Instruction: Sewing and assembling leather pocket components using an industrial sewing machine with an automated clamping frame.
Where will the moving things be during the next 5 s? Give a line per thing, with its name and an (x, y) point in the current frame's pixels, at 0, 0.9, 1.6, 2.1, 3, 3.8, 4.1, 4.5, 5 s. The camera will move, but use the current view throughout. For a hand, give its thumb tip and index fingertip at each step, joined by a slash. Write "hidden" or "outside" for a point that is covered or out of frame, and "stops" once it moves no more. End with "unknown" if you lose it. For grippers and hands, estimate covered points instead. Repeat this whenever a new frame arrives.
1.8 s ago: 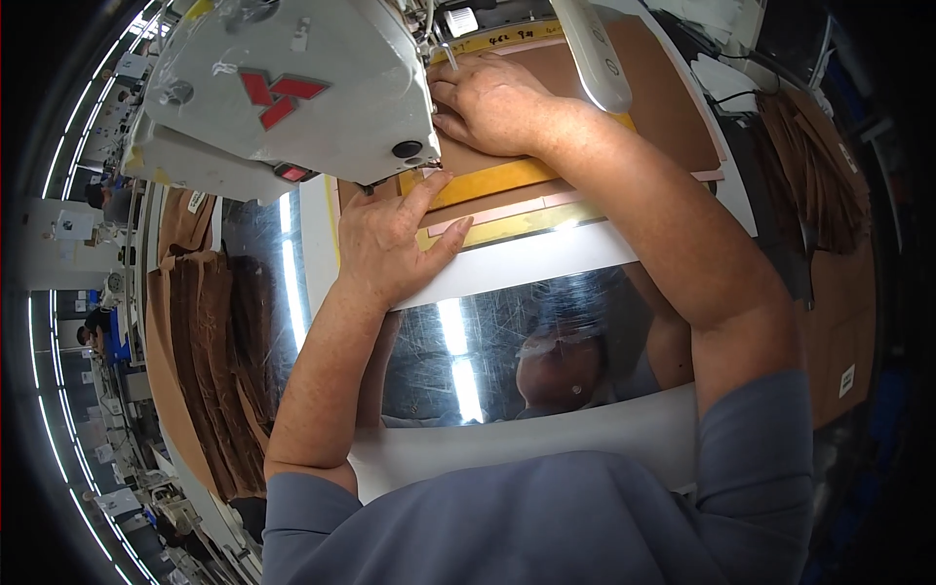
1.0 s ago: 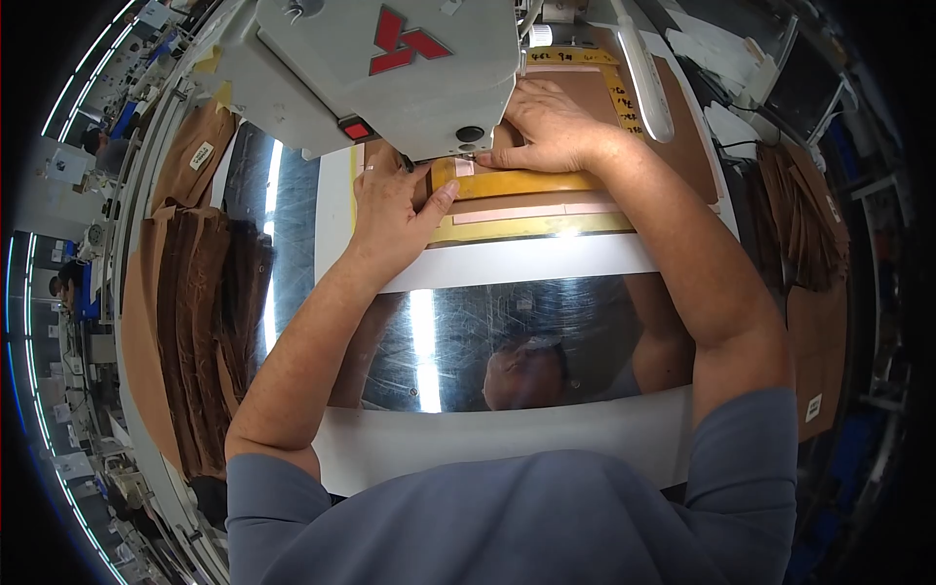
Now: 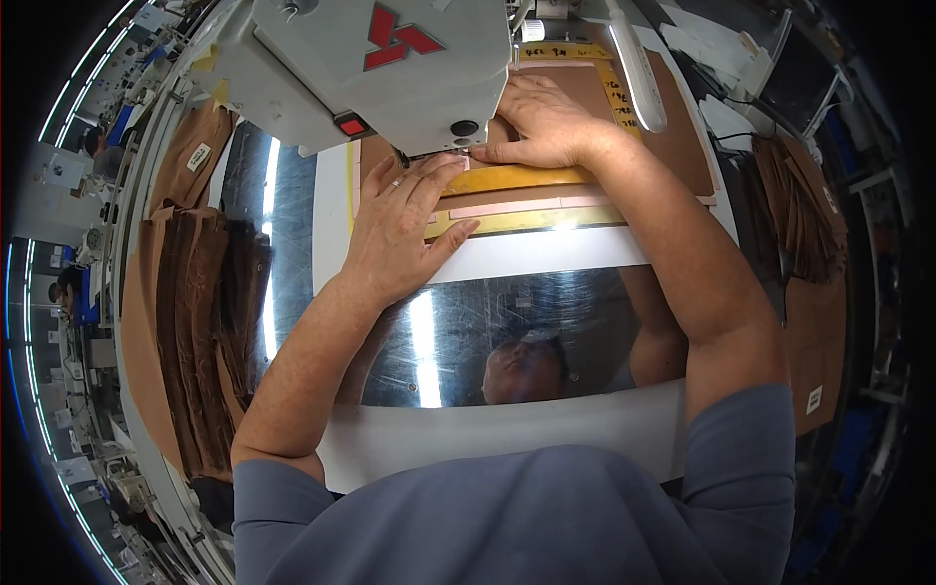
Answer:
brown panel with labeled pocket: (525, 123) (525, 123) (525, 123) (525, 123) (524, 126) (527, 150) (529, 163) (531, 182) (534, 205)
left hand: (469, 221)/(456, 166) (523, 242)/(492, 171) (553, 232)/(483, 170) (560, 223)/(486, 161) (559, 229)/(493, 171) (552, 277)/(501, 206) (552, 290)/(506, 216) (547, 313)/(507, 238) (545, 331)/(512, 259)
right hand: (475, 160)/(474, 88) (476, 152)/(476, 91) (489, 147)/(481, 96) (487, 137)/(481, 90) (484, 130)/(484, 95) (493, 143)/(480, 112) (495, 155)/(481, 123) (501, 175)/(488, 140) (500, 197)/(488, 156)

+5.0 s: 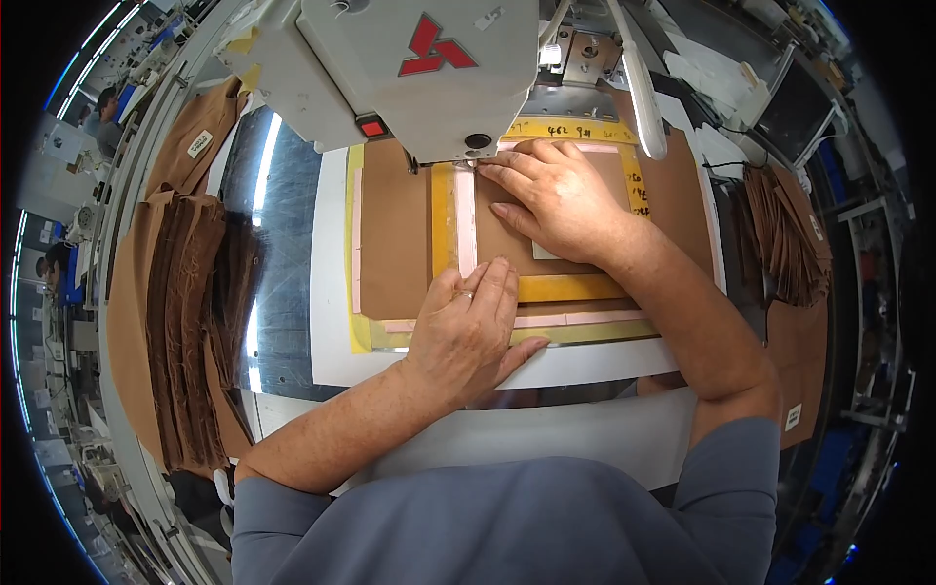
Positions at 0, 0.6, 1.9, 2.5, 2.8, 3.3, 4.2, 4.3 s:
brown panel with labeled pocket: (532, 219) (534, 237) (533, 240) (534, 240) (538, 237) (533, 238) stops
left hand: (536, 340)/(508, 270) (528, 355)/(512, 293) (517, 253)/(497, 197) (516, 252)/(496, 196) (516, 251)/(498, 194) (520, 254)/(508, 189) (516, 254)/(490, 190) (513, 253)/(486, 191)
right hand: (499, 209)/(490, 169) (501, 233)/(491, 188) (611, 176)/(625, 181) (615, 177)/(623, 182) (579, 205)/(590, 199) (525, 217)/(522, 180) (562, 219)/(563, 179) (557, 219)/(560, 180)

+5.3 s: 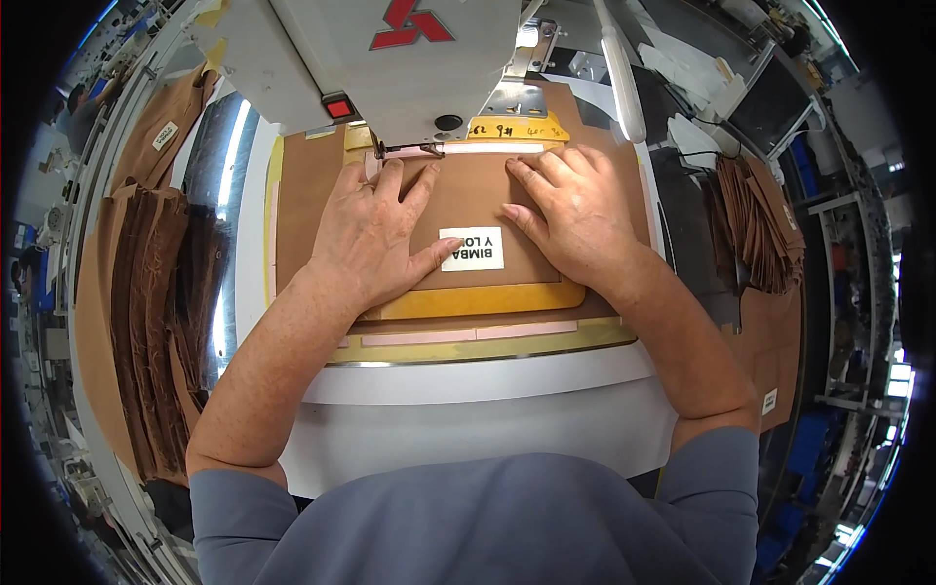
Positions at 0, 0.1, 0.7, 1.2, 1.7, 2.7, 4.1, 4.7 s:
brown panel with labeled pocket: (449, 227) (444, 227) (416, 230) (394, 231) (369, 232) stops
left hand: (449, 239)/(431, 164) (445, 241)/(430, 166) (428, 243)/(410, 168) (421, 244)/(397, 158) (403, 243)/(374, 163) (441, 221)/(437, 170) (443, 226)/(437, 158) (440, 228)/(442, 178)

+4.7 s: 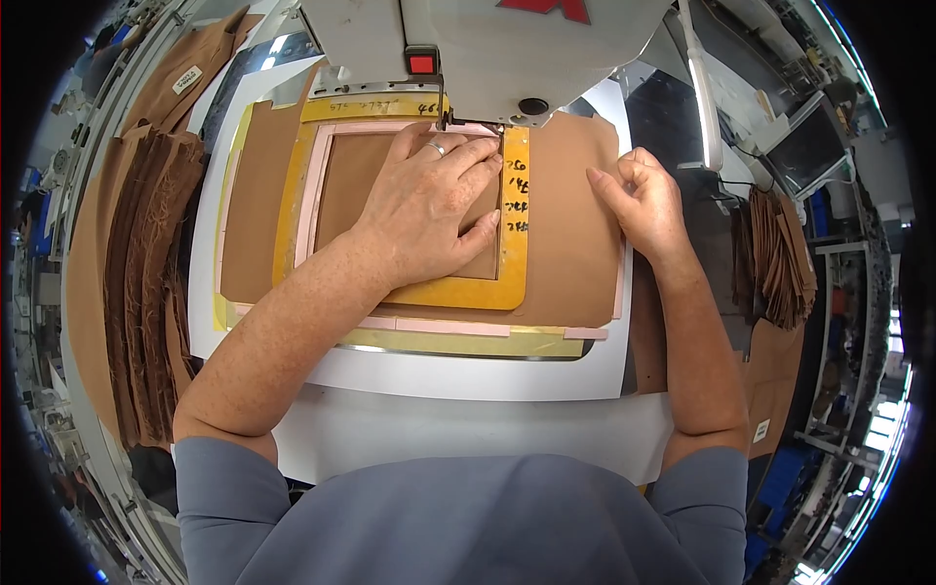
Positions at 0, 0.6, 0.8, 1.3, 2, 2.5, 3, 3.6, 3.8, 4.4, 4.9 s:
brown panel with labeled pocket: (405, 206) (406, 204) (406, 205) (407, 206) (406, 206) (407, 206) (407, 205) (406, 206) (407, 207) (404, 205) (408, 187)
left hand: (485, 214)/(495, 162) (486, 214)/(497, 159) (487, 214)/(498, 159) (483, 221)/(497, 167) (484, 225)/(499, 177) (485, 222)/(500, 174) (458, 252)/(491, 177) (455, 238)/(490, 175) (459, 235)/(491, 177) (462, 234)/(493, 178) (468, 216)/(495, 164)
right hand: (591, 175)/(614, 193) (592, 164)/(617, 184) (592, 166)/(617, 188) (595, 171)/(618, 191) (587, 194)/(603, 181) (507, 299)/(500, 277) (500, 298)/(499, 276) (493, 310)/(496, 277) (496, 313)/(497, 278) (495, 315)/(499, 280) (496, 297)/(496, 260)

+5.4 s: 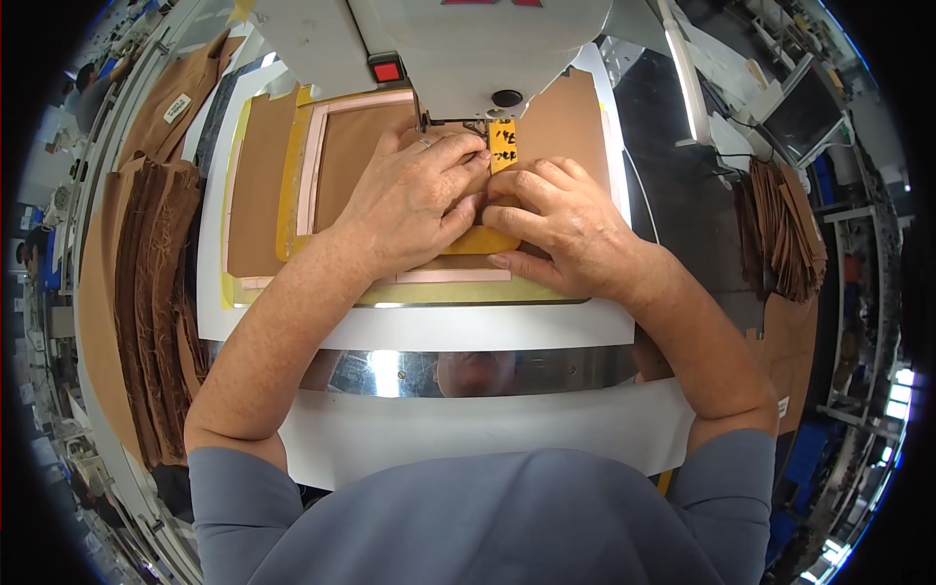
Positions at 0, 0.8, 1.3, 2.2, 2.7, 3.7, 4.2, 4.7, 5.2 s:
brown panel with labeled pocket: (398, 167) (397, 140) (396, 121) (389, 108) (388, 111) (533, 108) (531, 98) (587, 240) (542, 335)
left hand: (469, 193)/(481, 162) (474, 211)/(476, 170) (473, 192)/(479, 152) (441, 195)/(448, 149) (310, 181)/(295, 150) (388, 193)/(375, 144) (378, 150)/(373, 147) (371, 311)/(350, 299) (391, 335)/(350, 264)
right hand: (500, 265)/(501, 229) (511, 219)/(499, 184) (520, 191)/(514, 163) (519, 170)/(509, 141) (541, 169)/(544, 131) (655, 175)/(689, 165) (652, 148)/(667, 158) (683, 273)/(695, 280) (679, 303)/(699, 310)

